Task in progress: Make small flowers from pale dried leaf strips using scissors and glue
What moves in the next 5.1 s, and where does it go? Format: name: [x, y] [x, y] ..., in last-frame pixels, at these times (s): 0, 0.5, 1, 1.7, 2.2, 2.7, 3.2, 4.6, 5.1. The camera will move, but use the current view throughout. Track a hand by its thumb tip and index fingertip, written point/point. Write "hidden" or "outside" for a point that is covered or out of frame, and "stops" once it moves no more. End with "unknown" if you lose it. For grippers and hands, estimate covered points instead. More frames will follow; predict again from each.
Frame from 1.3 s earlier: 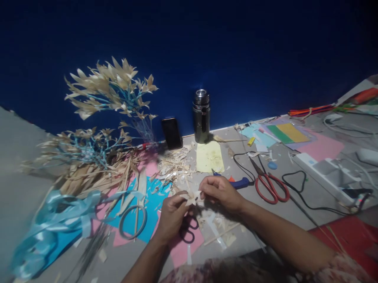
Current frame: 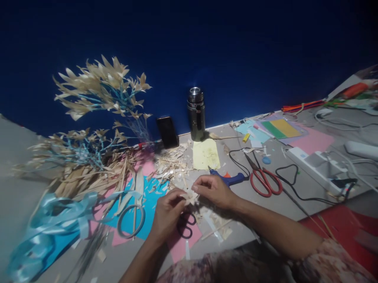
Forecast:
small pale dried-leaf flower: [190, 197] [173, 192] [154, 188] [155, 184] [151, 183] [151, 188] [154, 188] [158, 188] [160, 188]
thin pale dried leaf strip: hidden hidden hidden hidden [170, 189] [161, 193] [163, 193] hidden hidden
left hand: [189, 201]/[189, 203] [176, 198]/[175, 199] [166, 187]/[157, 193] [156, 189]/[156, 188] [156, 185]/[154, 188] [158, 191]/[158, 192] [159, 191]/[160, 193] [166, 191]/[166, 194] [166, 192]/[169, 194]
right hand: [193, 188]/[195, 192] [223, 190]/[222, 196] [198, 186]/[198, 186] [191, 179]/[190, 178] [176, 193]/[173, 196] [171, 196]/[168, 203] [173, 194]/[169, 201] [174, 198]/[170, 208] [176, 196]/[176, 203]

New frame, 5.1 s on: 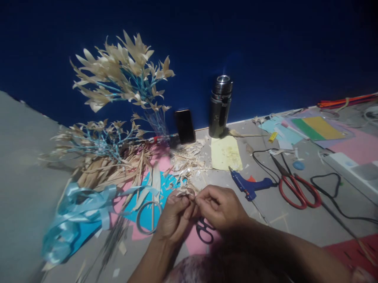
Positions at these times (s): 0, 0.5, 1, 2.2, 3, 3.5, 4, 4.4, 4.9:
small pale dried-leaf flower: [184, 191] [183, 189] [183, 189] [187, 188] [189, 190] [189, 190] [191, 187] [188, 191] [190, 192]
left hand: [192, 197]/[193, 198] [188, 193]/[185, 198] [191, 193]/[190, 197] [192, 193]/[195, 200] [196, 194]/[194, 197] [195, 195]/[192, 198] [197, 197]/[196, 192] [194, 196]/[196, 194] [198, 198]/[196, 199]

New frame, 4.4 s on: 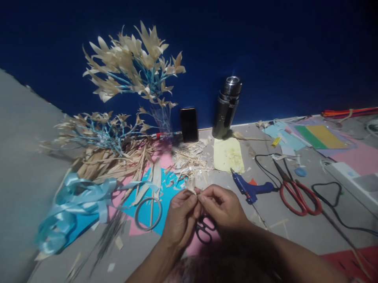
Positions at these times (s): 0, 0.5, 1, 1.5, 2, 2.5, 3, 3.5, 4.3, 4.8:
small pale dried-leaf flower: [191, 189] [193, 190] [196, 192] [194, 206] [196, 204] [196, 192] [199, 207] [191, 198] [194, 188] [186, 192]
left hand: [197, 194]/[199, 193] [201, 197]/[199, 198] [202, 198]/[196, 206] [197, 205]/[198, 208] [198, 205]/[202, 214] unknown
right hand: [200, 198]/[202, 207] [204, 201]/[203, 210] [198, 200]/[207, 208] [201, 205]/[202, 208] [202, 207]/[207, 214] [202, 198]/[205, 204] [208, 197]/[203, 203] [208, 199]/[203, 204] [209, 188]/[206, 196] [202, 199]/[203, 208]

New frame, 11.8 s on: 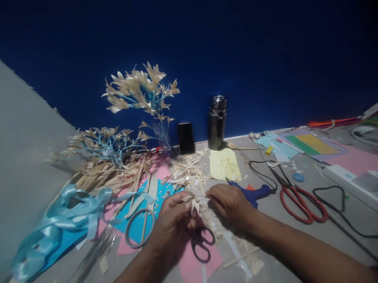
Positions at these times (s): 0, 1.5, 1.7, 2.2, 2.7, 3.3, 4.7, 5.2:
small pale dried-leaf flower: [194, 205] [190, 201] [189, 201] [190, 199] [201, 210] stops
left hand: [195, 202]/[191, 205] [189, 193]/[185, 195] [188, 192]/[183, 195] [191, 193]/[184, 198] [198, 203]/[195, 211] [193, 204]/[191, 209] [195, 209]/[200, 212] [187, 190]/[186, 206]
right hand: [211, 196]/[209, 203] [210, 201]/[211, 206] [211, 201]/[213, 208] [209, 202]/[208, 206] [206, 211]/[200, 215] [207, 209]/[207, 223] [206, 215]/[211, 226] [206, 213]/[210, 221]

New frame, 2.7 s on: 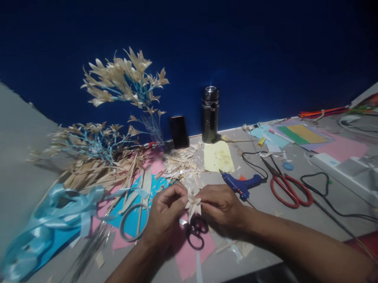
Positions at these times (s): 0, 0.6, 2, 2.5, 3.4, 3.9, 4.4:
left hand: [189, 196]/[187, 204] [184, 198]/[182, 202] [187, 202]/[191, 204] [178, 183]/[178, 200] [191, 192]/[186, 199] [183, 187]/[186, 198] [191, 199]/[188, 203]
right hand: [197, 203]/[192, 207] [199, 201]/[199, 214] [198, 207]/[203, 217] [198, 205]/[202, 213] [200, 198]/[195, 201] [199, 198]/[195, 205] [197, 203]/[197, 209]

